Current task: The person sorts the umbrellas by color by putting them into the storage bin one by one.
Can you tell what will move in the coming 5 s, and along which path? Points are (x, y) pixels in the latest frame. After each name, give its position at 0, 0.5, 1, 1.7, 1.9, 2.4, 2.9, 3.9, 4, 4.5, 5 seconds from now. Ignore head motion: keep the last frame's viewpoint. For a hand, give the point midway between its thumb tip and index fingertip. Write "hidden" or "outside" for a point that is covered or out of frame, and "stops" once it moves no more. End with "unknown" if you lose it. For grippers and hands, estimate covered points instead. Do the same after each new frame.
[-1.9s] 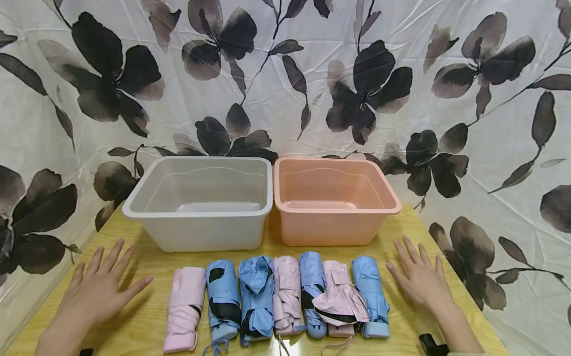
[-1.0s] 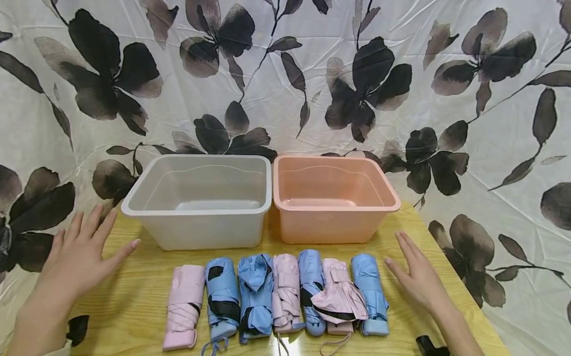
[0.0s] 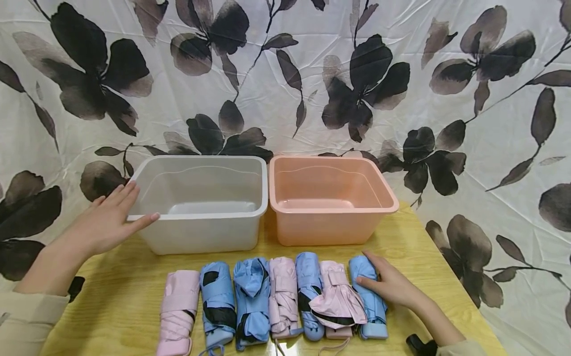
light blue folded umbrella: (368, 296) (369, 296) (382, 292) (384, 263) (378, 243) (356, 183) (317, 164) (288, 187) (287, 188) (287, 196) (286, 200)
right hand: (351, 261) (351, 264) (369, 258) (382, 234) (378, 217) (360, 159) (317, 142) (278, 171) (277, 173) (272, 183) (272, 191)

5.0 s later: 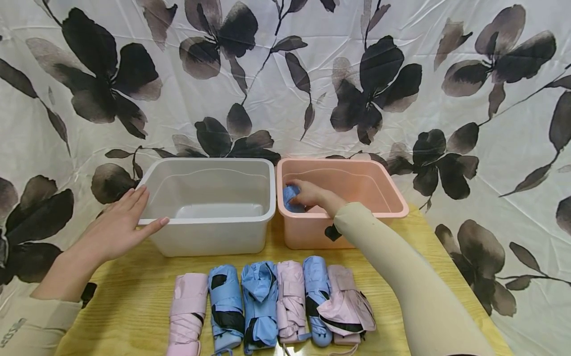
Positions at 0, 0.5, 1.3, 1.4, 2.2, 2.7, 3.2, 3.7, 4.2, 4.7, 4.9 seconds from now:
loosely folded pink umbrella with black lining: (344, 305) (344, 305) (344, 305) (344, 305) (344, 305) (344, 305) (345, 304) (343, 305) (346, 303) (350, 287) (348, 274)
right hand: (280, 193) (276, 196) (290, 174) (295, 172) (345, 216) (337, 266) (328, 278) (328, 279) (336, 276) (348, 261) (350, 251)

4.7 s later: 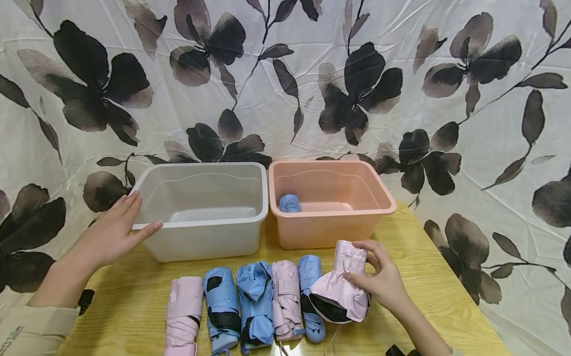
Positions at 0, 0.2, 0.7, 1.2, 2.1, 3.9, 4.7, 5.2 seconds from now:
loosely folded pink umbrella with black lining: (343, 284) (340, 270) (318, 234) (280, 202) (208, 185) (206, 210) (216, 214) (216, 214)
right hand: (340, 258) (341, 248) (325, 218) (286, 184) (210, 165) (193, 204) (190, 196) (202, 190)

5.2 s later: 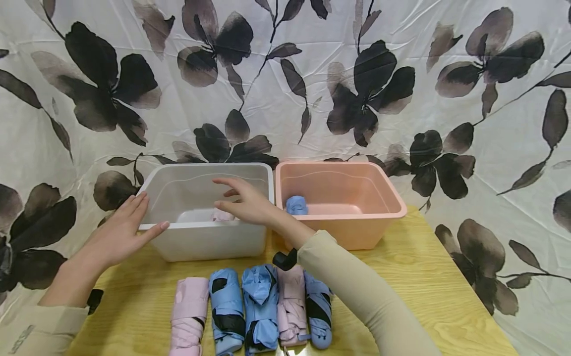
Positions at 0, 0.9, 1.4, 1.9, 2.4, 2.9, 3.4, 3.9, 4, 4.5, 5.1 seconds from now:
blue folded umbrella with black stripe: (319, 306) (319, 306) (319, 306) (319, 306) (317, 303) (317, 302) (320, 290) (322, 263) (323, 256) (331, 221) (332, 185)
right hand: (208, 191) (272, 219) (295, 255) (307, 269) (301, 271) (304, 271) (311, 264) (319, 242) (321, 236) (334, 205) (334, 169)

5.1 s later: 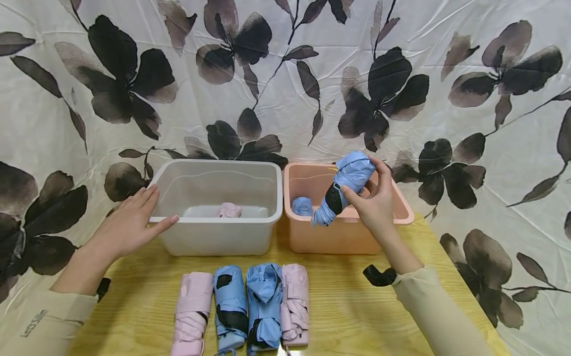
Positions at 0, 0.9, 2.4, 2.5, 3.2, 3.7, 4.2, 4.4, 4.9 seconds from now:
blue folded umbrella with black stripe: (344, 188) (327, 185) (317, 203) (318, 203) (322, 207) stops
right hand: (346, 172) (320, 167) (307, 200) (307, 199) (307, 201) (304, 195) (311, 187) (318, 192) (321, 232)

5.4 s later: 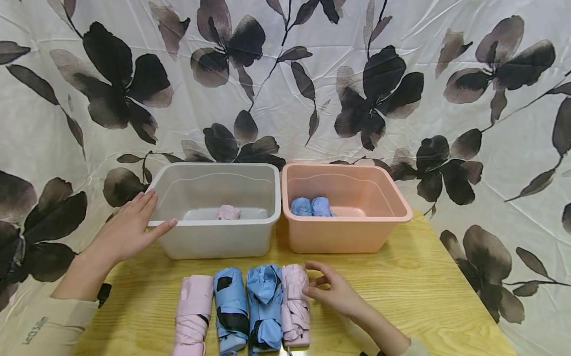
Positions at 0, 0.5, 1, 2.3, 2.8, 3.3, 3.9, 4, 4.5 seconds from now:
tightly rolled pink umbrella: (295, 305) (295, 304) (294, 304) (292, 259) (279, 219) (253, 182) (222, 175) (219, 177) (202, 190)
right hand: (296, 274) (287, 279) (285, 281) (292, 241) (282, 205) (257, 171) (227, 165) (224, 164) (201, 177)

